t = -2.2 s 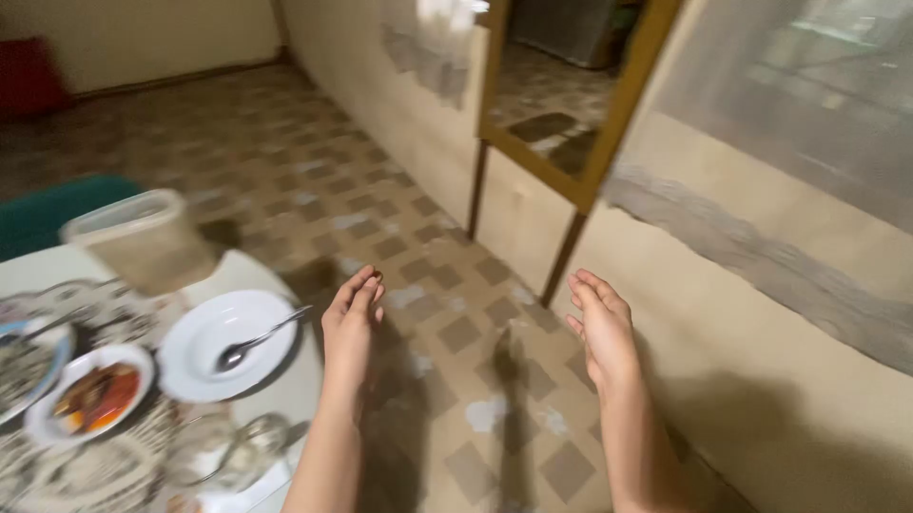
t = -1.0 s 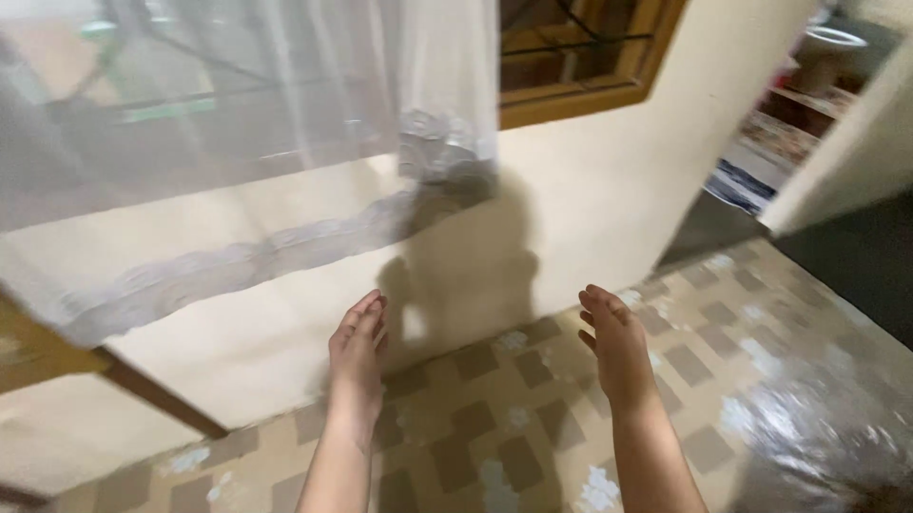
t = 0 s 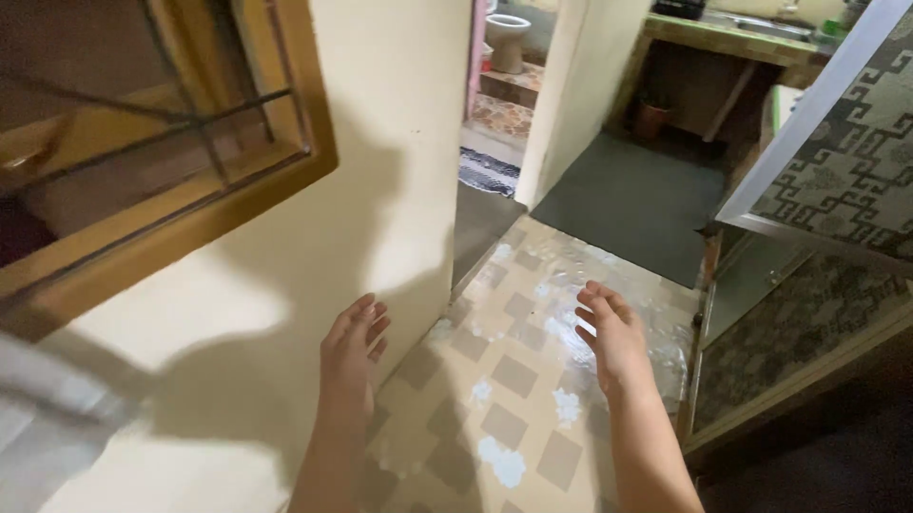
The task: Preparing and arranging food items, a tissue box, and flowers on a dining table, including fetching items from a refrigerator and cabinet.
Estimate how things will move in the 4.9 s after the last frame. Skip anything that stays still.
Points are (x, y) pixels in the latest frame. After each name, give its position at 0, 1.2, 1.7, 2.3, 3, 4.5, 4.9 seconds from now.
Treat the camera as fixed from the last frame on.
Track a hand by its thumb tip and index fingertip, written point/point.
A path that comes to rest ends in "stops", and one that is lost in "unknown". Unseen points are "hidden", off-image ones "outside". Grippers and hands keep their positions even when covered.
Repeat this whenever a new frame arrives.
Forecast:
left hand: (367, 312)/(373, 300) (631, 99)/(634, 103) (732, 76)/(737, 80) (830, 83)/(836, 91) (882, 98)/(892, 105) outside outside
right hand: (588, 295)/(586, 285) (701, 124)/(708, 128) (802, 115)/(810, 120) (885, 118)/(896, 122) outside outside outside

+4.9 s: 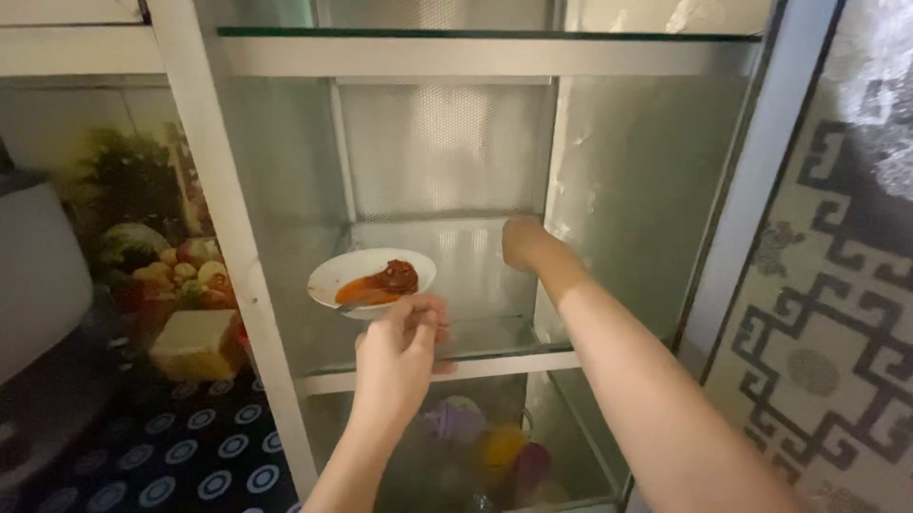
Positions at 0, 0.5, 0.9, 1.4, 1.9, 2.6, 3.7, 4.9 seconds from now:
crumpled white tissue: (511, 258) (491, 283) (476, 302) (534, 284) (579, 270) hidden (360, 343) (509, 439)
left hand: (429, 314)/(444, 307) (432, 313)/(447, 294) (446, 291)/(458, 271) (436, 286)/(453, 277) (436, 292)/(454, 285) (433, 306)/(453, 300) (358, 388)/(350, 368) (399, 430)/(401, 416)
right hand: (519, 250)/(521, 247) (485, 268)/(469, 266) (492, 300)/(475, 299) (571, 243)/(583, 242) (574, 261)/(558, 266) (521, 295)/(504, 288) (379, 367)/(369, 345) (525, 432)/(507, 412)

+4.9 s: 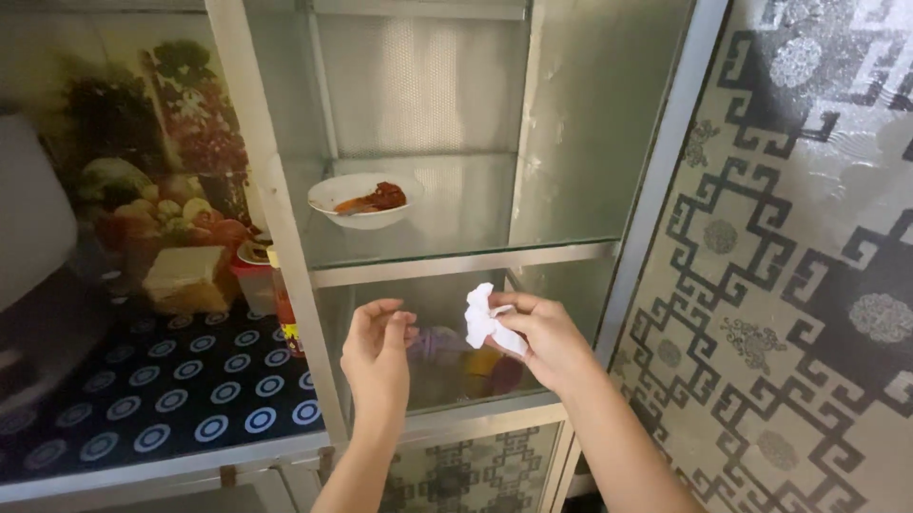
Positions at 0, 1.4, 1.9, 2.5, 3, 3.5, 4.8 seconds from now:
crumpled white tissue: (488, 319) outside hidden hidden hidden hidden hidden
left hand: (397, 315)/(397, 306) outside unknown
right hand: (500, 316)/(485, 304) outside unknown

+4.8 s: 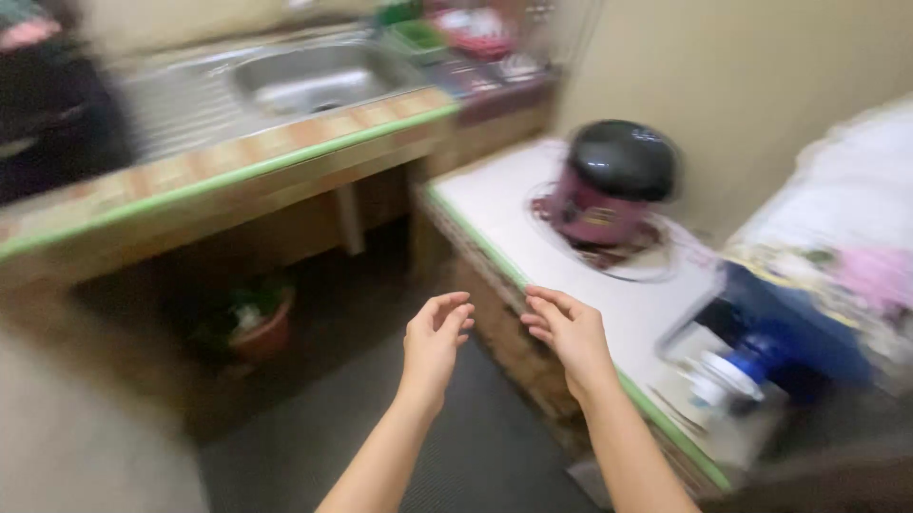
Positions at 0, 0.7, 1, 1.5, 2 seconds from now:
left hand: (464, 308)/(467, 297) outside unknown

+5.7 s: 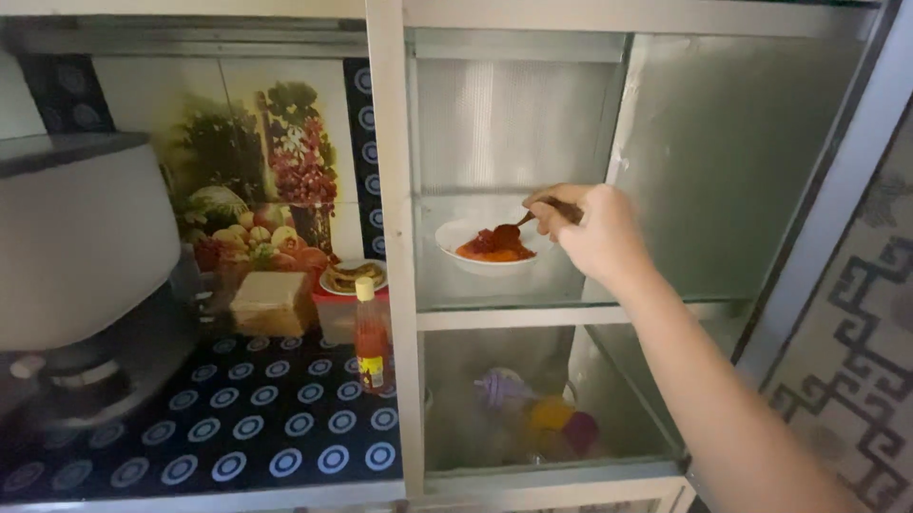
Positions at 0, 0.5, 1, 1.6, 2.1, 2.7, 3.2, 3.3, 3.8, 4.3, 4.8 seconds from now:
white bowl of red chili sauce: (492, 245) (492, 245) (492, 245) (489, 253) (532, 270) (507, 408) outside outside outside outside outside
metal spoon: (522, 222) (518, 258) (531, 259) (540, 282) (681, 342) hidden outside outside outside outside hidden
right hand: (534, 212)/(527, 203) (511, 280)/(503, 256) (567, 225)/(566, 225) (543, 247)/(539, 261) (596, 262)/(590, 278) (569, 355)/(569, 358) outside outside outside outside outside

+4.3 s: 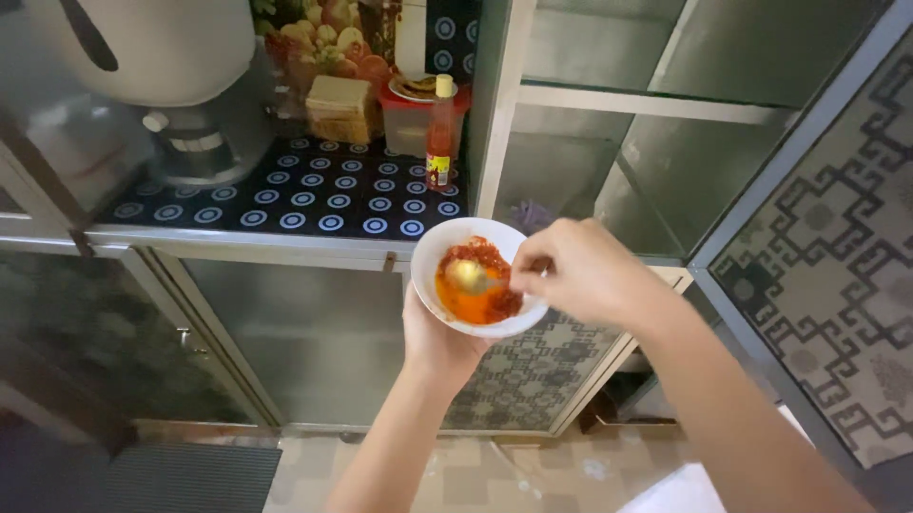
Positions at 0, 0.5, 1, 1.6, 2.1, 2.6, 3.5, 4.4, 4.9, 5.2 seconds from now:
white bowl of red chili sauce: (478, 278) (487, 280) (453, 271) (464, 258) (459, 255) (458, 261) (457, 248) (661, 360) outside outside
metal spoon: (499, 279) (498, 228) (500, 248) (474, 235) (456, 241) (470, 271) (482, 231) (746, 430) hidden hidden
left hand: (425, 264)/(479, 241) (425, 260)/(477, 239) (401, 260)/(453, 237) (412, 246)/(465, 227) (408, 238)/(467, 226) (414, 235)/(474, 234) (410, 230)/(463, 217) (557, 280)/(630, 284) (599, 329)/(690, 339) (640, 354)/(734, 352)
right hand: (516, 288)/(516, 280) (500, 228)/(504, 221) (517, 244)/(521, 237) (494, 240)/(500, 243) (470, 251)/(470, 245) (499, 268)/(485, 265) (508, 237)/(525, 217) (776, 268)/(772, 254) outside outside

